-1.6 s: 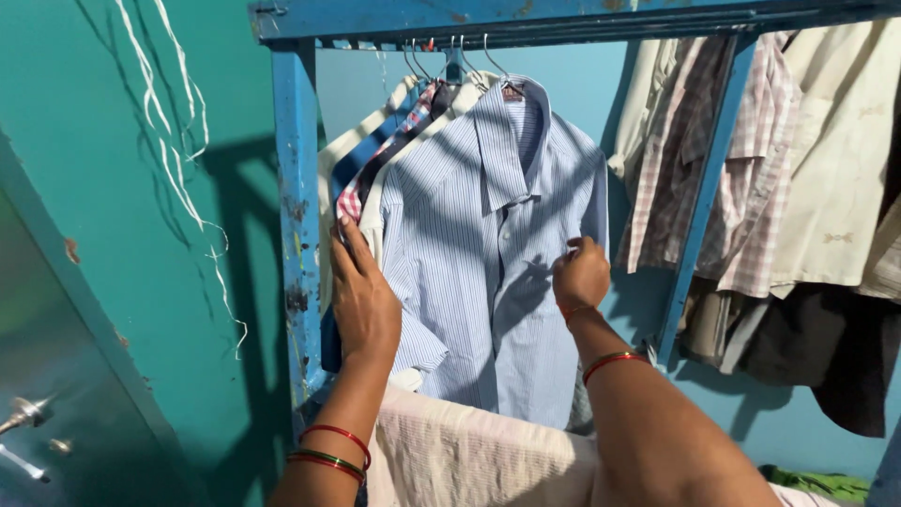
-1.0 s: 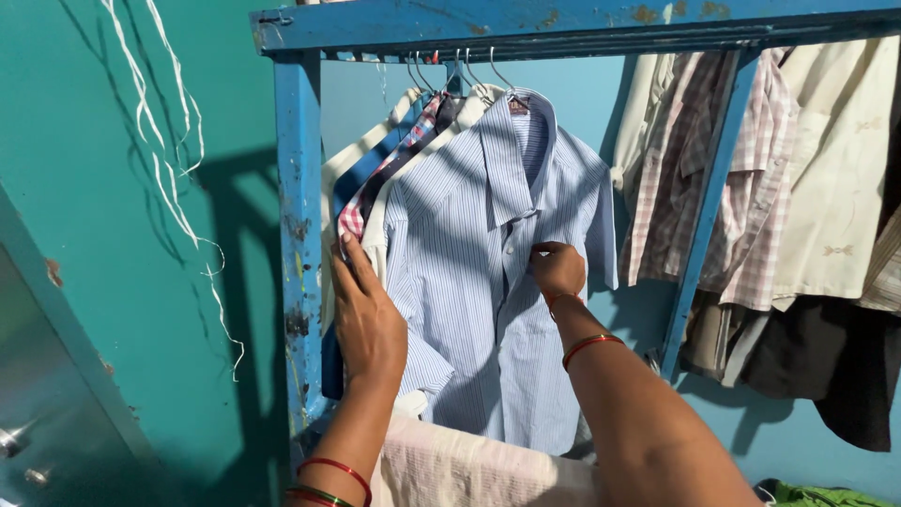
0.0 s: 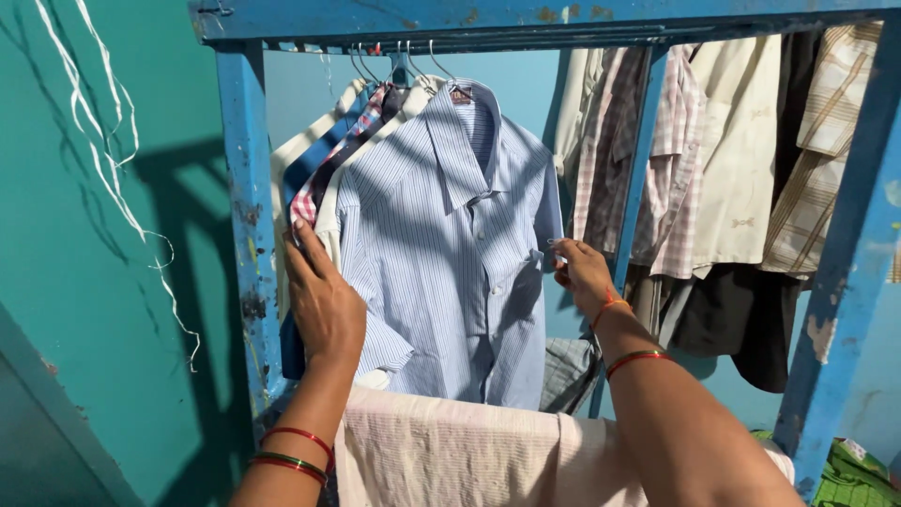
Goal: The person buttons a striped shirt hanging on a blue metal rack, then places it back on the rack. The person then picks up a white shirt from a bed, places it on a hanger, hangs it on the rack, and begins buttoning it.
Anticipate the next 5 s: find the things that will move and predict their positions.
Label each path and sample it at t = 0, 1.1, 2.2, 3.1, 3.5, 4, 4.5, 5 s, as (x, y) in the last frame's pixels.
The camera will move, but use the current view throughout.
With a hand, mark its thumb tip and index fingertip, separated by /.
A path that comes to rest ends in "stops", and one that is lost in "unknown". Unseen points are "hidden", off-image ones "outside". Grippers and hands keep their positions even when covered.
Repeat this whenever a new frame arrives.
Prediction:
blue striped shirt: (448, 253) (457, 255) (450, 260) (453, 229) (475, 222) (472, 249) (471, 250) (473, 241)
cream long-sleeved shirt: (329, 218) (329, 218) (329, 218) (329, 218) (329, 218) (343, 277) (356, 268) (345, 282)
left hand: (332, 277)/(293, 222) (536, 252)/(533, 257) (536, 246)/(539, 254) (525, 351)/(509, 329) (496, 322)/(467, 312) (349, 318)/(314, 319) (359, 359)/(373, 326) (372, 378)/(369, 385)
right hand: (559, 243)/(553, 247) (551, 239)/(550, 245) (559, 231)/(557, 237) (559, 254)/(567, 259) (456, 259)/(468, 255) (422, 305)/(441, 294) (519, 336)/(511, 312) (468, 363)/(490, 358)

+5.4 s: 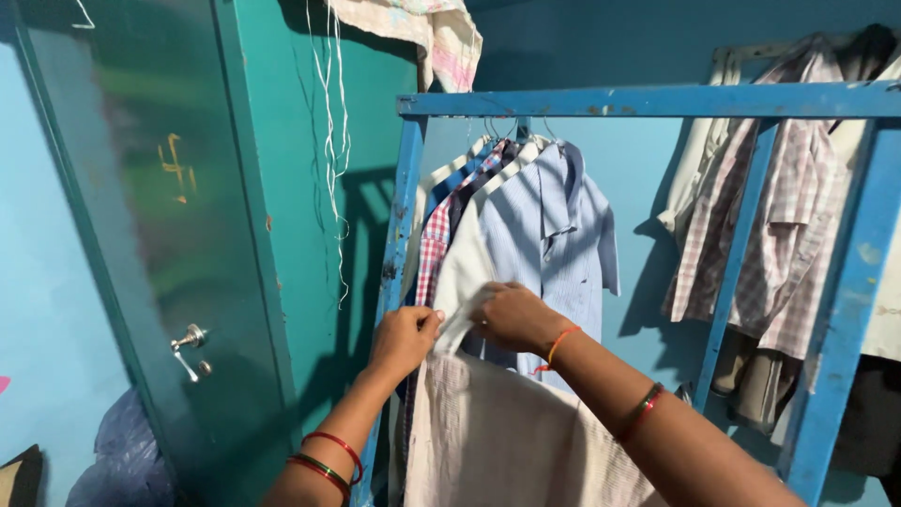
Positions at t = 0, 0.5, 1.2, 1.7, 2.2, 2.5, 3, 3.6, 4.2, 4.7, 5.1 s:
blue striped shirt: (546, 253) (546, 253) (552, 252) (557, 272) (566, 258) (567, 259) (560, 264) (560, 249) (509, 229) hidden hidden
cream long-sleeved shirt: (462, 275) (460, 278) (479, 301) (483, 303) (514, 298) (518, 303) (498, 297) (486, 258) (486, 258) hidden hidden
left hand: (441, 317)/(436, 325) (382, 320)/(385, 321) (489, 237)/(480, 201) (517, 228)/(481, 169) (525, 220)/(510, 173) (530, 233)/(512, 175) (509, 263)/(512, 187) (488, 345)/(487, 290) (294, 395)/(291, 354) outside outside
right hand: (479, 333)/(482, 326) (492, 323)/(470, 326) (501, 204)/(503, 182) (510, 176)/(560, 141) (532, 190)/(535, 171) (530, 178)/(569, 142) (525, 317)/(532, 278) (526, 291)/(533, 240) (301, 363)/(265, 344) outside outside

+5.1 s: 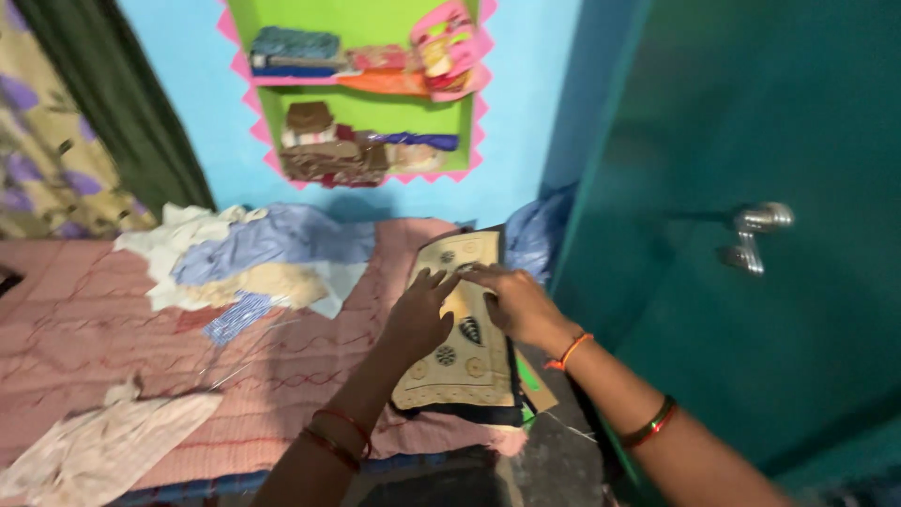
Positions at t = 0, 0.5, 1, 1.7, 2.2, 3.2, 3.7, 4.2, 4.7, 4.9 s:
white shirt with pink label: (176, 239) (176, 239) (176, 239) (176, 239) (176, 239) (172, 215) (261, 261) (310, 301) (368, 357) (360, 328)
left hand: (450, 315)/(457, 271) (341, 319)/(342, 279) (298, 294)/(299, 261) (271, 388)/(283, 369) (226, 421)/(233, 403) (216, 407)/(221, 414) (288, 322)/(310, 324) (404, 323)/(418, 318) (396, 355)/(403, 364) (424, 267)/(423, 245)
right hand: (492, 296)/(459, 269) (393, 279)/(383, 268) (345, 262)/(341, 255) (350, 349)/(351, 342) (289, 351)/(296, 336) (253, 268)/(255, 256) (399, 314)/(407, 321) (471, 317)/(478, 331) (453, 331)/(462, 315) (441, 326)/(445, 296)

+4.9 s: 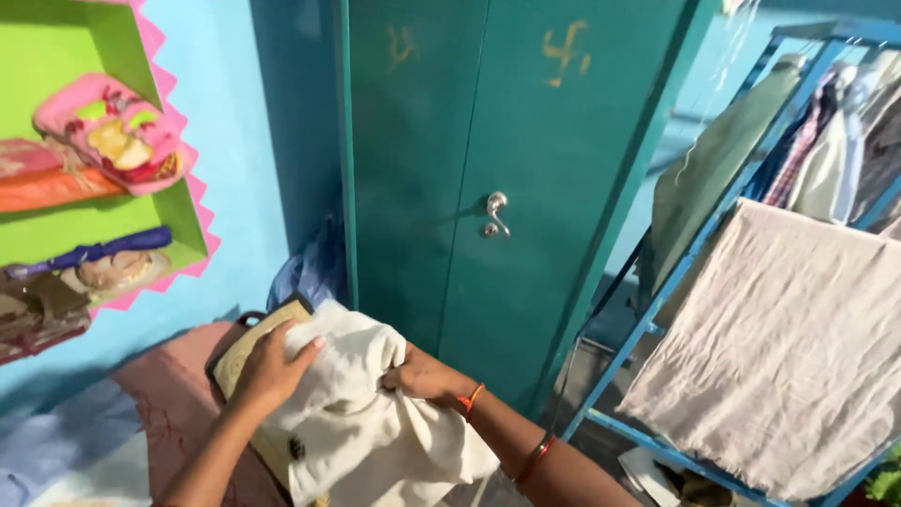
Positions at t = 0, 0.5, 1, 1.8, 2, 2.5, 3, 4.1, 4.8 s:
white shirt with pink label: (366, 415) (359, 417) (257, 456) (235, 462) (251, 452) (251, 490) (246, 439) outside outside
left hand: (319, 346)/(293, 331) (301, 379)/(316, 388) (282, 349)/(292, 319) (209, 313)/(250, 282) (173, 285)/(210, 268) (318, 330)/(282, 296) (258, 272)/(274, 267) (156, 315)/(165, 312) (150, 315)/(148, 308)
right hand: (383, 381)/(366, 355) (351, 341)/(335, 342) (320, 305)/(344, 293) (311, 279)/(335, 279) (317, 264)/(338, 260) (328, 234)/(335, 246) (324, 241)/(328, 251) (236, 351)/(243, 367) (233, 321)/(231, 309)

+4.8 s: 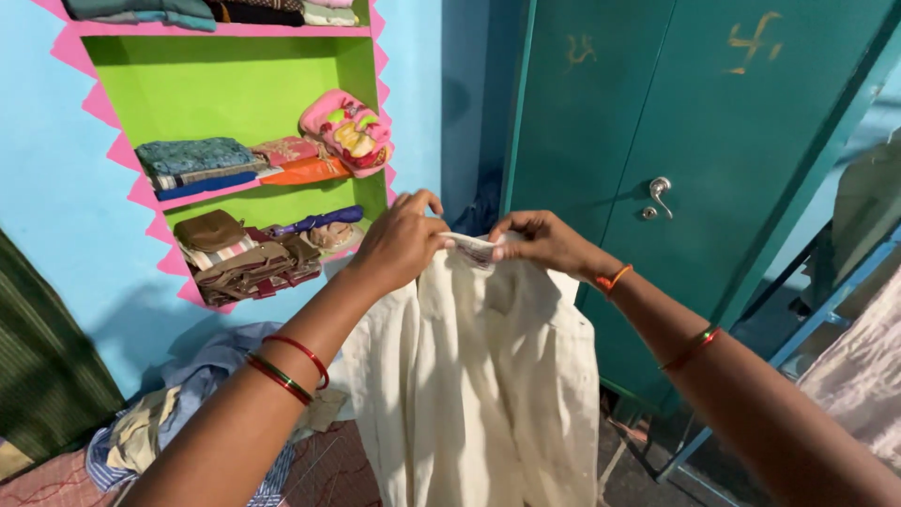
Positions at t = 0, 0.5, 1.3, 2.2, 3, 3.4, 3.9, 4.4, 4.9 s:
white shirt with pink label: (472, 380) (448, 360) (491, 352) (392, 389) (465, 447) (507, 411) stops
wire hanger with red tip: hidden hidden hidden hidden hidden hidden outside outside (406, 496)
bunch of wire hangers: hidden hidden hidden hidden (306, 409) (306, 409) (314, 497) outside outside
left hand: (450, 239)/(444, 236) (446, 213)/(440, 213) (369, 281)/(367, 281) (335, 330)/(330, 334) (447, 485)/(424, 462) outside outside outside outside
right hand: (495, 252)/(489, 245) (504, 262)/(509, 254) (514, 229)/(529, 221) (472, 304)/(476, 305) (487, 437)/(486, 408) (474, 474)/(471, 452) outside outside (394, 488)/(389, 484)

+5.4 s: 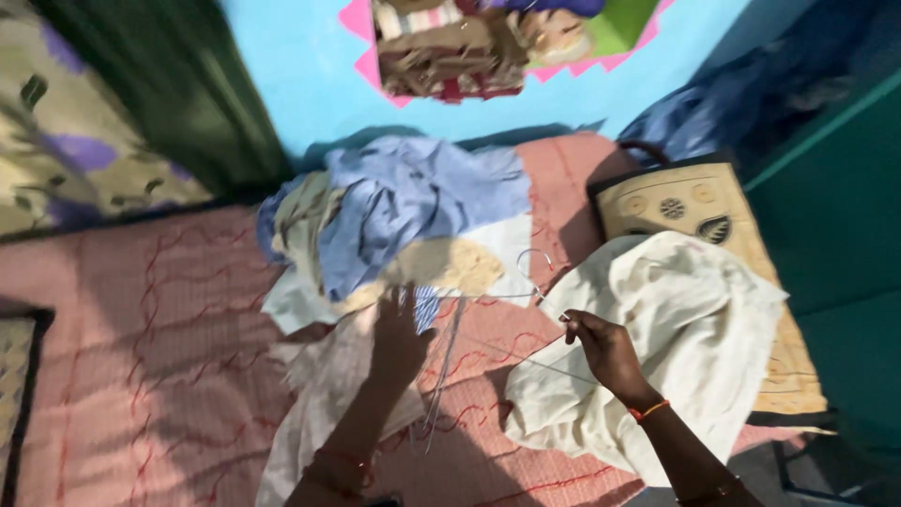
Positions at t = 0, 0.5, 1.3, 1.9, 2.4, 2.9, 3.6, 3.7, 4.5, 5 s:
white shirt with pink label: (662, 352) (662, 352) (662, 352) (575, 314) (579, 313) (610, 299) (683, 284) (709, 293) (817, 320) (751, 281)
wire hanger with red tip: (549, 335) (603, 327) (692, 317) (664, 284) (651, 281) (693, 273) (883, 246) outside outside outside
pale pink garment: (331, 394) (334, 350) hidden hidden hidden hidden hidden hidden hidden hidden
left hand: (436, 333)/(410, 284) (523, 285)/(527, 285) (597, 285)/(598, 262) (546, 262)/(542, 240) (551, 239)/(553, 229) (652, 247)/(669, 237) (886, 287)/(878, 256) outside/(887, 237) outside outside
right hand: (572, 324)/(565, 318) (639, 320)/(635, 311) (768, 330)/(764, 323) (699, 295)/(698, 288) (683, 298)/(680, 290) (722, 271)/(718, 266) outside outside outside outside

